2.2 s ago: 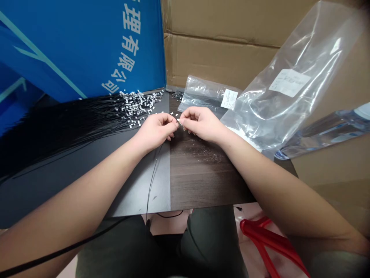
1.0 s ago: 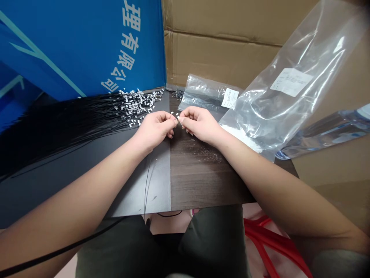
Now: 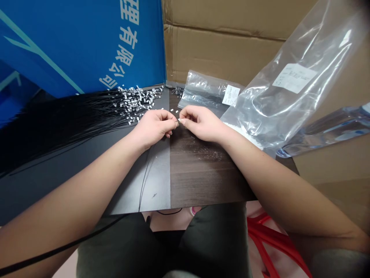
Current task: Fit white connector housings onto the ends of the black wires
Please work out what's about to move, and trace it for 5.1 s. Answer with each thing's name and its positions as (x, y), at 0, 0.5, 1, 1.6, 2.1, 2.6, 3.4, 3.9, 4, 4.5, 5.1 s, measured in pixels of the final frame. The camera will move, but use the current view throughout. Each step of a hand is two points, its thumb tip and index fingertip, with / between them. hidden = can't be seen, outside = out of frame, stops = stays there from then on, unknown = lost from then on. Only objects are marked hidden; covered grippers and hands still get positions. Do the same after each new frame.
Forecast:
thin black wire: (146, 168) (148, 168) (148, 168) (152, 169) (151, 169) (150, 169) (68, 144) stops
small white connector housing: (179, 120) (178, 122) (179, 122) (179, 118) (179, 119) (182, 119) (156, 121) stops
left hand: (177, 127)/(176, 127) (177, 128)/(177, 127) (176, 128)/(176, 128) (179, 126)/(177, 126) (179, 127)/(178, 127) (180, 123)/(177, 124) (101, 91)/(90, 85) (248, 193)/(226, 191) (245, 197)/(226, 194) (244, 200)/(229, 195) (246, 199)/(228, 192)
right hand: (182, 122)/(184, 124) (182, 123)/(184, 126) (182, 124)/(183, 126) (178, 121)/(183, 123) (179, 120)/(181, 122) (182, 115)/(185, 117) (206, 93)/(204, 93) (196, 104)/(193, 106) (193, 108)/(190, 110) (177, 94)/(176, 92) (180, 93)/(179, 93)

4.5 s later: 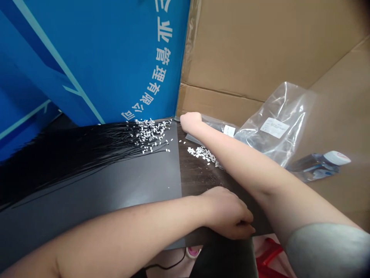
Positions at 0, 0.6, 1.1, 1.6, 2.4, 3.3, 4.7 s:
thin black wire: hidden hidden hidden hidden (249, 163) (225, 182) (226, 191)
left hand: (255, 236)/(239, 229) (257, 234)/(238, 226) (259, 232)/(237, 224) (258, 231)/(238, 225) (258, 241)/(237, 230) (190, 150)/(191, 149) (188, 136)/(185, 138)
right hand: (185, 127)/(183, 125) (187, 126)/(186, 126) (187, 123)/(186, 123) (185, 117)/(183, 119) (235, 103)/(241, 107) (205, 135)/(208, 138) (200, 137)/(205, 140)

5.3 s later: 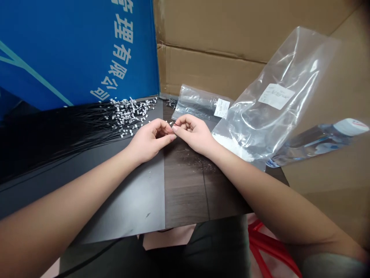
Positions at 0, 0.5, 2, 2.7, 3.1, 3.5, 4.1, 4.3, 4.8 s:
thin black wire: (204, 176) (204, 176) (212, 181) (213, 183) stops
left hand: (178, 137)/(170, 133) (177, 136)/(168, 130) (177, 132)/(167, 124) (175, 131)/(172, 132) (174, 129)/(170, 132) (176, 129)/(170, 132) (175, 131)/(170, 133) stops
right hand: (172, 129)/(176, 129) (174, 131)/(175, 131) (173, 134)/(169, 132) (173, 132)/(172, 130) (174, 130)/(167, 129) (176, 130)/(166, 131) (174, 131)/(173, 131) stops

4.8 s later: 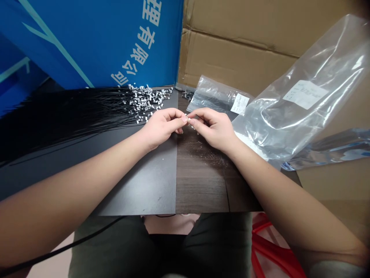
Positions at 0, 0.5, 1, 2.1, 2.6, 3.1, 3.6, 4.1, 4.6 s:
thin black wire: (225, 178) (225, 178) (225, 177) (219, 173) (217, 169) (219, 172) (220, 173) (221, 173) (217, 176)
left hand: (191, 121)/(187, 124) (193, 120)/(187, 123) (190, 118)/(184, 121) (188, 115)/(182, 119) stops
right hand: (190, 122)/(188, 120) (189, 121)/(189, 120) (194, 112)/(192, 116) (195, 108)/(194, 114) (193, 112)/(193, 117) (186, 120)/(191, 126) (184, 121)/(190, 128) (185, 124)/(189, 127) (197, 126)/(196, 130)

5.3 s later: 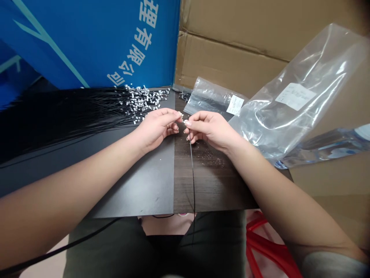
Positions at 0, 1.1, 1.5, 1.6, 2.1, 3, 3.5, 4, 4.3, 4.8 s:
thin black wire: (193, 175) (202, 168) (208, 169) (209, 169) (210, 170) (211, 168) stops
left hand: (184, 116)/(180, 119) (187, 122)/(182, 123) (187, 122)/(183, 124) (188, 122)/(182, 124) (188, 123)/(182, 124) (187, 122)/(183, 122) (188, 122)/(183, 122) (188, 122)/(183, 123) (189, 122)/(183, 123) (192, 122)/(183, 122)

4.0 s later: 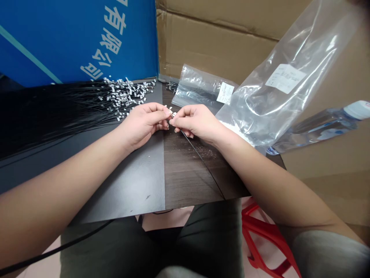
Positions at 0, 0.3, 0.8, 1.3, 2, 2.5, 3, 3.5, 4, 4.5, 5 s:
thin black wire: (203, 161) (204, 161) (205, 161) (207, 161) (211, 159) (213, 160) (216, 161) (216, 161) (215, 161) (213, 161) (207, 160)

